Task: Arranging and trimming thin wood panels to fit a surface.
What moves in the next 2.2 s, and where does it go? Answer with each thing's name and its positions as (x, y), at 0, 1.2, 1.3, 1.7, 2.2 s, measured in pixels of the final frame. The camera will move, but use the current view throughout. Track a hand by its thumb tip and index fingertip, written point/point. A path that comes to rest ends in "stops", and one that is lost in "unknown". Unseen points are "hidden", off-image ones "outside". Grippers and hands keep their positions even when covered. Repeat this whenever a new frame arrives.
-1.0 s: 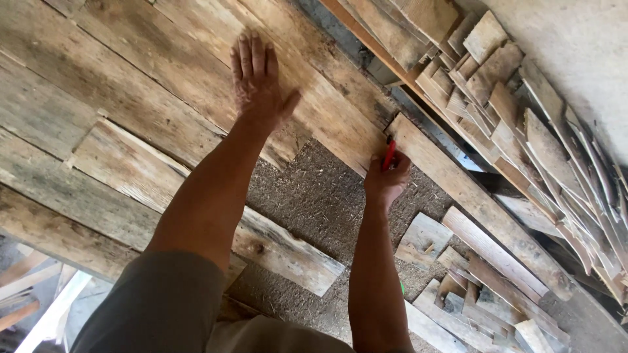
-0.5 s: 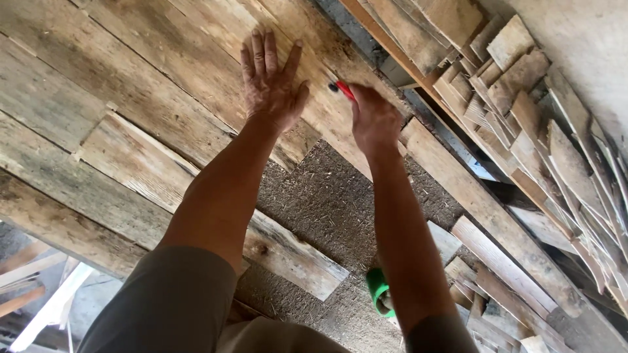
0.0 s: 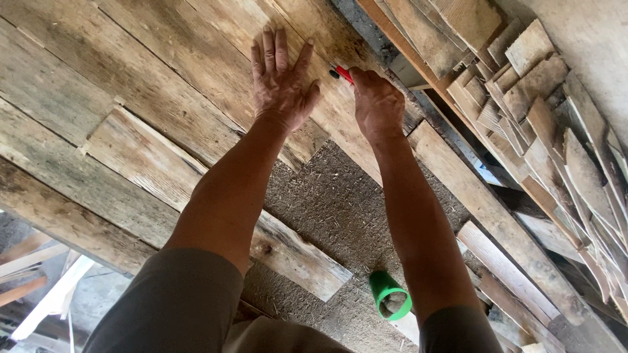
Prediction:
red utility knife: (344, 75) (358, 89) (362, 92) (365, 95) (396, 129)
right hand: (356, 82)/(355, 80) (376, 101)/(370, 90) (380, 105)/(375, 94) (382, 109)/(374, 94) (410, 140)/(410, 138)

